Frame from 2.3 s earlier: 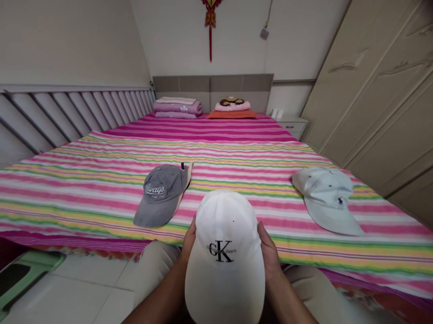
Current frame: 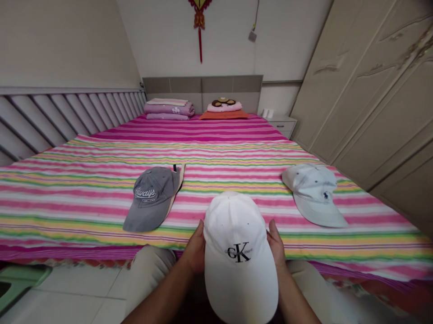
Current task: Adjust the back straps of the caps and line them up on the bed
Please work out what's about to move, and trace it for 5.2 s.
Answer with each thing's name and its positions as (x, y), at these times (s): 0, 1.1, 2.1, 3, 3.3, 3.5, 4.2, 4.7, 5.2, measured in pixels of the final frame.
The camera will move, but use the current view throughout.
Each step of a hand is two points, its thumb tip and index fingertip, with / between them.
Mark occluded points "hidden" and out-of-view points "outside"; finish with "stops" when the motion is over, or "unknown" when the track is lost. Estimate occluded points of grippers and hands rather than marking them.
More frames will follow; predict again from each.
white CK cap: (238, 250) (255, 212) (272, 186) (275, 191) stops
dark gray cap with white lettering: (152, 195) (152, 195) (152, 195) (152, 195) (152, 195) (152, 195) (152, 195) (152, 195) (137, 181)
left hand: (209, 218)/(233, 223) (224, 198)/(241, 200) (261, 207)/(255, 197) (264, 213)/(254, 198) (263, 218)/(245, 201) (253, 235)/(243, 212) (164, 232)/(165, 234) (139, 227)/(136, 233) (128, 207)/(121, 205)
right hand: (267, 218)/(248, 215) (281, 246)/(278, 231) (289, 208)/(294, 209) (295, 211)/(297, 220) (302, 214)/(299, 226) (293, 217)/(295, 229) (224, 251)/(226, 256) (221, 253)/(222, 257) (221, 253)/(226, 262)

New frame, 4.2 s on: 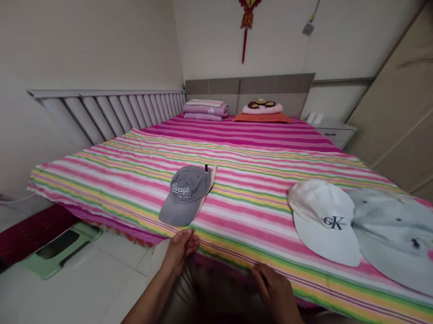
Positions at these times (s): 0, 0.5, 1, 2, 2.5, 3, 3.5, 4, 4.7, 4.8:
dark gray cap with white lettering: (186, 191) (186, 191) (176, 176) (249, 239) (248, 258) (259, 286) (264, 308) (269, 320) (261, 318) (259, 317)
left hand: (193, 230)/(193, 232) (172, 219)/(170, 224) (167, 199)/(162, 197) (212, 252)/(220, 252) (211, 226)/(217, 225) (228, 241)/(234, 236) (241, 239)/(244, 241) (261, 258)/(260, 256) (261, 268)/(258, 247) (257, 264)/(256, 247)
right hand: (254, 270)/(254, 276) (249, 271)/(249, 274) (249, 271)/(253, 282) (281, 225)/(268, 220) (287, 242)/(280, 239) (295, 274)/(285, 247) (330, 287)/(293, 267) (292, 258)/(288, 265) (263, 248)/(269, 258) (260, 246)/(266, 257)

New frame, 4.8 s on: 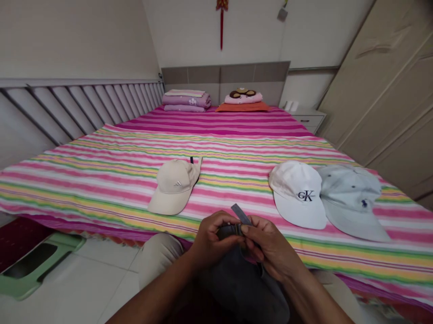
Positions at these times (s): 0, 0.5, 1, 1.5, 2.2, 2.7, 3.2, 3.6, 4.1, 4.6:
left hand: (241, 240)/(239, 226) (229, 226)/(229, 217) (230, 227)/(230, 217) (231, 228)/(231, 218) (230, 230)/(230, 219) (235, 236)/(235, 225) (237, 237)/(238, 227) (236, 238)/(238, 233) (237, 238)/(241, 232) (236, 234)/(240, 229)
right hand: (241, 223)/(247, 232) (244, 221)/(243, 229) (240, 227)/(242, 234) (238, 228)/(242, 238) (238, 228)/(238, 236) (239, 227)/(243, 235) (240, 232)/(243, 236) (240, 230)/(242, 234) (239, 230)/(244, 230) (237, 234)/(238, 225)

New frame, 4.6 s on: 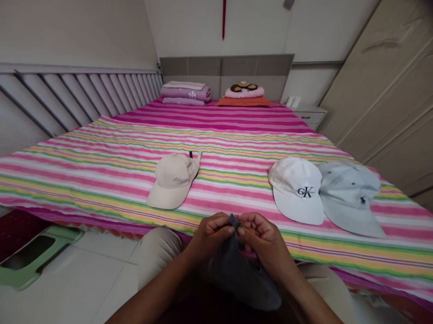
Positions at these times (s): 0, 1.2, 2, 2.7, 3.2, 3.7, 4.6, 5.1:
left hand: (236, 229)/(240, 224) (228, 216)/(225, 226) (233, 220)/(233, 227) (240, 243)/(238, 241) (242, 243)/(244, 237) (243, 245)/(246, 238) (239, 238)/(242, 241) (241, 242)/(244, 242)
right hand: (237, 229)/(238, 221) (239, 236)/(237, 232) (242, 228)/(247, 231) (243, 228)/(248, 231) (245, 223)/(244, 227) (247, 221)/(249, 230) (242, 231)/(250, 237) (244, 232)/(252, 238)

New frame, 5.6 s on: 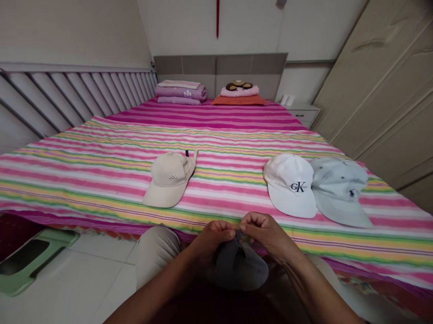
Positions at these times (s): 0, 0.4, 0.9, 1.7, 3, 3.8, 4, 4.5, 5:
dark gray cap with white lettering: (239, 265) (239, 265) (239, 265) (239, 268) (236, 264) (231, 260) (230, 260) (241, 264) (243, 267)
left hand: (237, 233)/(239, 235) (237, 233)/(239, 235) (236, 232)/(239, 235) (241, 237)/(243, 238) (234, 228)/(236, 231) (236, 225)/(235, 228) (237, 225)/(236, 227) (233, 230)/(239, 226) (235, 241)/(233, 227)
right hand: (239, 226)/(243, 228) (239, 227)/(241, 229) (245, 219)/(245, 225) (240, 234)/(246, 236) (242, 236)/(243, 232) (236, 241)/(231, 246) (235, 242)/(232, 247) (243, 223)/(241, 234) (243, 221)/(249, 235)

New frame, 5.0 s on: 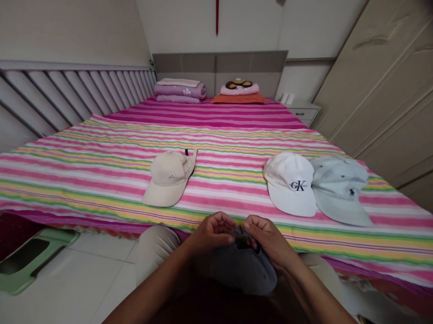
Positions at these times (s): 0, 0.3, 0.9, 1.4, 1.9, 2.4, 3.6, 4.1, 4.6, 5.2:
dark gray cap with white lettering: (242, 266) (242, 269) (238, 269) (238, 269) (240, 267) (240, 268) (234, 263) (236, 271) (244, 257) (245, 233)
left hand: (235, 240)/(232, 226) (236, 236)/(233, 229) (233, 234)/(225, 234) (228, 231)/(222, 232) (231, 229)/(224, 230) (228, 229)/(221, 229) (215, 221)/(224, 222) (208, 234)/(220, 238) (214, 226)/(226, 223) (224, 202)/(229, 199)
right hand: (243, 220)/(249, 234) (237, 232)/(240, 227) (236, 237)/(232, 230) (236, 236)/(233, 230) (235, 236)/(235, 229) (235, 233)/(233, 228) (259, 232)/(245, 233) (264, 231)/(257, 234) (264, 215)/(260, 222) (258, 195)/(255, 197)

